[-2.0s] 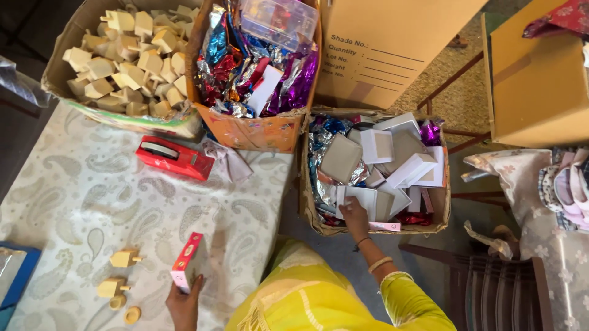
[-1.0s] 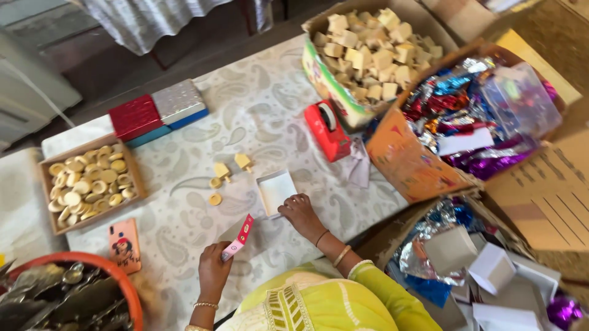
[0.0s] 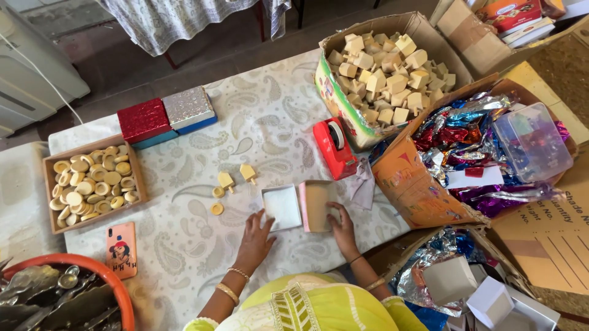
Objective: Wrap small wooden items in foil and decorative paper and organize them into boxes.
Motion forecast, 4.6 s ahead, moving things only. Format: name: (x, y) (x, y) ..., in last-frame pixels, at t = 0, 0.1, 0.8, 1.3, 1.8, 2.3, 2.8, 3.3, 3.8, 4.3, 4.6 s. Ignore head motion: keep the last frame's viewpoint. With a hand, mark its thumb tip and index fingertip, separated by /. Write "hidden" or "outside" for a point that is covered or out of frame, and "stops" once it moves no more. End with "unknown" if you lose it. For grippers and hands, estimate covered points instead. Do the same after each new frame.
white cardboard box base: (282, 207) (281, 207) (289, 185) (286, 184) (284, 179) stops
wooden spinning top: (225, 180) (225, 180) (225, 180) (225, 180) (225, 180) (225, 180) (232, 180) (262, 168) (284, 169) stops
left hand: (273, 238)/(272, 217) (274, 240)/(275, 225) (285, 209)/(282, 208) (278, 212)/(280, 204) (269, 213)/(278, 193) (225, 215)/(219, 201) (237, 182)/(226, 173) (258, 178)/(254, 170) (278, 177)/(279, 170) (273, 177)/(276, 172) (270, 171)/(269, 165)
right hand: (327, 216)/(326, 205) (329, 211)/(330, 199) (310, 189)/(308, 176) (299, 200)/(303, 180) (299, 193)/(300, 176) (310, 212)/(309, 199) stops

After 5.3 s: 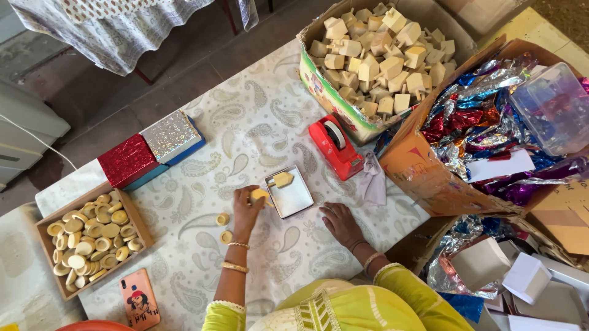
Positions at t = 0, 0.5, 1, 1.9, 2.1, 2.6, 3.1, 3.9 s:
wooden spinning top: (260, 195) (296, 202) (295, 201) (291, 205) stops
small wooden disc: (222, 219) (222, 219) (222, 219) (222, 219) (224, 216) (257, 203) (284, 193) (281, 195)
left hand: (263, 198)/(257, 187) (303, 207)/(293, 197) (301, 215)/(299, 196) (235, 220)/(228, 206) (229, 221)/(224, 209) (257, 205)/(254, 199) (282, 197)/(281, 192) (254, 226)/(248, 216)

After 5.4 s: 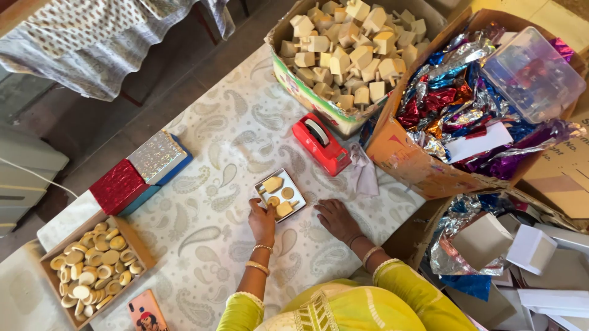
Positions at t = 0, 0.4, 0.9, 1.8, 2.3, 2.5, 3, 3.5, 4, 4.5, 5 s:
white cardboard box base: (281, 195) (289, 207) (281, 231) (277, 244) (278, 243) (279, 244) (278, 245) (280, 247) (275, 254) (278, 258) (276, 269)
white printed box lid with pink sides: hidden hidden hidden hidden (290, 233) (293, 232) (290, 233) (291, 238) (292, 244) (296, 244) (295, 258)
wooden spinning top: (272, 185) (281, 197) (270, 220) (267, 233) (266, 233) (267, 234) (264, 237) (269, 238) (263, 245) (266, 249) (266, 261)
wooden spinning top: (284, 210) (292, 223) (283, 247) (277, 262) (279, 263) (281, 263) (279, 265) (279, 268) (276, 275) (281, 277) (277, 288)
small wooden disc: (273, 200) (281, 214) (272, 238) (269, 251) (270, 252) (271, 251) (269, 253) (269, 257) (266, 262) (269, 266) (267, 275)
small wooden disc: (287, 193) (295, 206) (287, 227) (282, 241) (281, 241) (282, 242) (279, 242) (281, 246) (277, 251) (280, 254) (281, 267)
left hand: (270, 204)/(259, 199) (276, 218)/(267, 215) (266, 243)/(261, 245) (261, 255)/(257, 257) (262, 258)/(256, 260) (262, 260)/(257, 261) (260, 263)/(256, 261) (262, 265)/(258, 264) (252, 261)/(241, 247) (252, 268)/(244, 252) (249, 274)/(242, 259)
right hand: (319, 217)/(316, 206) (317, 216)/(315, 209) (297, 223)/(292, 214) (292, 230)/(270, 242) (292, 228)/(277, 237) (294, 228)/(281, 236) (290, 229)/(277, 237) (286, 224)/(269, 232) (284, 227)/(268, 239) (287, 227)/(272, 238) (280, 229)/(274, 232)

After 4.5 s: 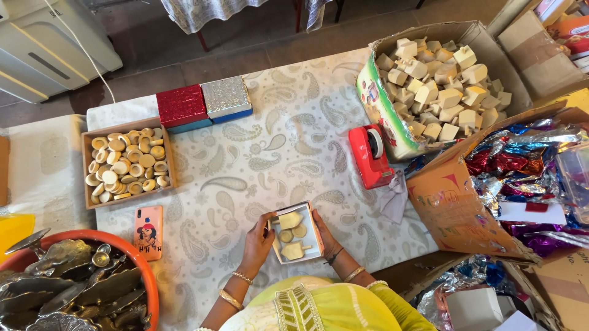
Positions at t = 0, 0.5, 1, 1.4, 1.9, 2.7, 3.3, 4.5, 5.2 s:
white cardboard box base: (294, 234) (288, 243) (271, 222) (267, 217) (259, 212) hidden hidden hidden hidden
white printed box lid with pink sides: (315, 230) (310, 241) (314, 226) (284, 215) (283, 214) (272, 207) (273, 209) (267, 215) (271, 208)
wooden spinning top: (290, 221) (286, 231) (268, 210) hidden hidden hidden hidden hidden hidden
wooden spinning top: (293, 251) (286, 259) (271, 236) hidden hidden hidden hidden hidden hidden
small wooden disc: (285, 236) (282, 244) (263, 224) hidden hidden hidden hidden hidden hidden
small wooden disc: (299, 232) (296, 243) (275, 221) hidden hidden hidden hidden hidden hidden
pale lilac cloth: (393, 198) (393, 198) (393, 198) (393, 198) (393, 198) (386, 194) (381, 191) (251, 186) hidden
left hand: (273, 231)/(273, 214) (268, 235)/(268, 218) (251, 217)/(250, 201) (258, 216)/(257, 199) (261, 216)/(257, 210) (274, 227)/(267, 205) (266, 228)/(258, 207) (267, 229)/(248, 206) (268, 227)/(249, 206)
right hand: (315, 210)/(294, 214) (309, 210)/(299, 210) (320, 213)/(325, 201) (284, 201)/(289, 184) (288, 214)/(299, 195) (296, 202)/(302, 185) (376, 195)/(378, 195) (247, 204)/(244, 184) (272, 193)/(272, 175)

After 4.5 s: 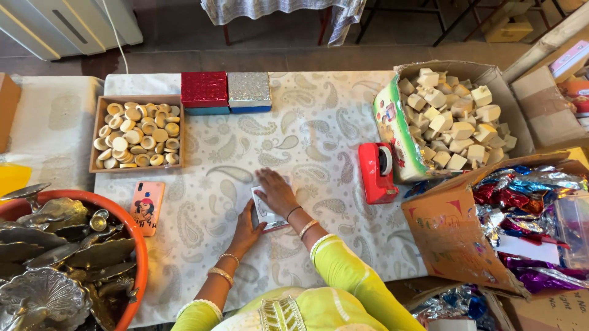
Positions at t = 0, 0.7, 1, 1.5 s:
right hand: (253, 195)/(253, 174) (279, 189)/(282, 170) (290, 218)/(297, 200) (290, 233)/(295, 208)

